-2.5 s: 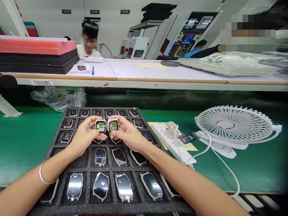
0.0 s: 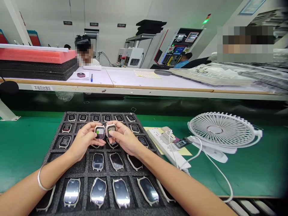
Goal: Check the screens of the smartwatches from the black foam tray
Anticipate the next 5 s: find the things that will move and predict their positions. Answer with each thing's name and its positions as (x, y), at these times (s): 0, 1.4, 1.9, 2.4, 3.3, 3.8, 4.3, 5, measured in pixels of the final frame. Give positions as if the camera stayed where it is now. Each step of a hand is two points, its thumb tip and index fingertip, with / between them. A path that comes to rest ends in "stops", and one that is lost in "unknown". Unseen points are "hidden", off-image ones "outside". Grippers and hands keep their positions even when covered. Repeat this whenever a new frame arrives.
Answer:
smartwatch with silver case: (100, 132) (99, 130) (110, 163) (97, 131) (89, 124) hidden hidden (94, 130)
smartwatch with silver case: (111, 130) (110, 129) (110, 137) (123, 146) (116, 131) (114, 126) (104, 122) (109, 130)
left hand: (99, 134)/(101, 125) (102, 134)/(100, 122) (113, 209)/(128, 156) (106, 140)/(100, 122) (99, 130)/(90, 115) unknown
right hand: (107, 133)/(107, 125) (109, 134)/(107, 124) (111, 148)/(105, 127) (121, 152)/(113, 134) (117, 122)/(109, 122) (114, 120)/(110, 119) (111, 112)/(103, 115) (109, 137)/(106, 122)

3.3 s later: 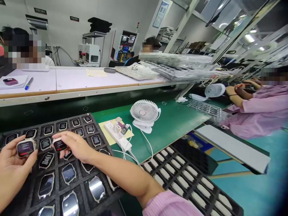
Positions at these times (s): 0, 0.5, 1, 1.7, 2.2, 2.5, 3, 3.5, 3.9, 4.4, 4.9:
smartwatch with silver case: (26, 148) hidden hidden (32, 154) (31, 156) (32, 156) (35, 156) (36, 160) (36, 158) outside outside
smartwatch with silver case: (59, 145) (62, 137) (48, 138) (49, 148) (50, 149) (48, 150) (49, 150) (50, 152) (50, 150) (23, 124) outside
right hand: (58, 136)/(51, 138) (62, 131)/(56, 132) (57, 124)/(44, 131) (48, 156)/(45, 139) (51, 158)/(48, 141) (47, 159)/(44, 143) (47, 160)/(46, 143) (43, 158)/(47, 145) (45, 160)/(47, 143) (18, 114)/(18, 111) outside

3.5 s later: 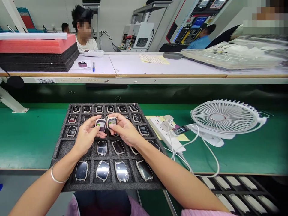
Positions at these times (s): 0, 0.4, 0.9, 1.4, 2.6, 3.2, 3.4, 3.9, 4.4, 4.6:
smartwatch with silver case: (101, 125) (100, 124) (95, 94) (93, 49) (95, 111) (96, 115) (96, 114) (94, 114) (96, 116) (96, 116)
smartwatch with silver case: (112, 123) (111, 122) (112, 93) (124, 39) (109, 108) (107, 112) (107, 112) (106, 113) (107, 114) (107, 115)
left hand: (101, 126)/(101, 116) (99, 127)/(100, 115) (98, 105)/(96, 81) (105, 65)/(90, 16) (102, 115)/(97, 100) (99, 116)/(97, 105) (99, 116)/(97, 106) (96, 118)/(94, 104) (97, 120)/(95, 106) (98, 121)/(96, 106)
right hand: (109, 125)/(109, 117) (108, 128)/(108, 116) (116, 84)/(109, 83) (124, 62)/(119, 18) (110, 112)/(104, 100) (106, 115)/(103, 106) (107, 115)/(104, 107) (108, 119)/(103, 107) (109, 120)/(105, 109) (108, 121)/(105, 110)

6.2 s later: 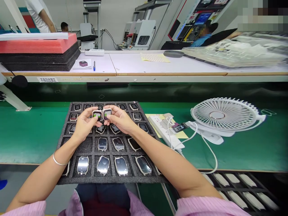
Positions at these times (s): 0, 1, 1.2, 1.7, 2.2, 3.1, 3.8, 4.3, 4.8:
right hand: (106, 117)/(104, 109) (105, 117)/(104, 109) (106, 117)/(104, 108) (109, 109)/(107, 108) (107, 116)/(106, 108) (106, 119)/(105, 108) (108, 119)/(105, 109) (107, 116)/(105, 110) (108, 112)/(105, 110)

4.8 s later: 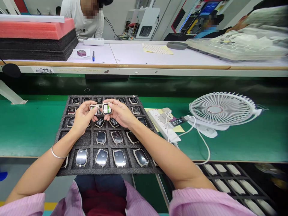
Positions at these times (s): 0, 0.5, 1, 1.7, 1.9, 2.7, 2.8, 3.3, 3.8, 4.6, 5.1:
smartwatch with silver case: (94, 110) (94, 108) (96, 107) (97, 107) (97, 107) (101, 110) (101, 110) (100, 111) (96, 109) (69, 120) (69, 120)
smartwatch with silver case: (107, 109) (106, 106) (107, 107) (108, 108) (108, 107) (111, 108) (111, 109) (109, 109) (106, 109) (78, 123) (78, 123)
black foam tray: (108, 132) (108, 132) (108, 132) (108, 132) (108, 132) (108, 132) (108, 132) (108, 132) (108, 132) (106, 131) (106, 123)
left hand: (99, 108)/(95, 104) (100, 112)/(95, 101) (99, 114)/(96, 100) (97, 111)/(96, 99) (98, 112)/(96, 99) (102, 117)/(101, 102) (102, 117)/(102, 103) (98, 111)/(100, 104) (101, 116)/(97, 103) (58, 146)/(56, 130) (44, 145)/(57, 131)
right hand: (107, 104)/(104, 103) (105, 111)/(103, 100) (105, 112)/(104, 101) (105, 111)/(104, 102) (105, 113)/(105, 101) (106, 105)/(107, 103) (107, 104)/(108, 104) (107, 102)/(107, 104) (108, 110)/(103, 102) (113, 142)/(108, 124) (183, 146)/(154, 132)

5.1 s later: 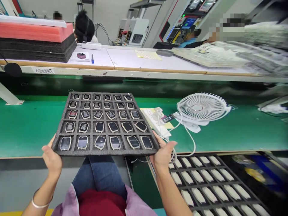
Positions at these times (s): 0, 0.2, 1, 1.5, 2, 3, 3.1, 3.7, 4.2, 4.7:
black foam tray: (106, 121) (103, 115) stops
smartwatch with silver case: (99, 127) (99, 127) (99, 117) (96, 97) (94, 100) stops
smartwatch with silver case: (113, 127) (113, 127) (109, 117) (106, 96) (106, 99) stops
left hand: (46, 144)/(58, 131) (46, 135)/(56, 126) (99, 120)/(98, 118) (102, 98)/(98, 95) (99, 103)/(97, 99) (95, 104)/(94, 98) (95, 104)/(94, 98) (98, 104)/(96, 98) stops
right hand: (174, 139)/(150, 129) (166, 129)/(145, 122) (107, 120)/(108, 118) (104, 95)/(101, 96) (105, 103)/(102, 97) stops

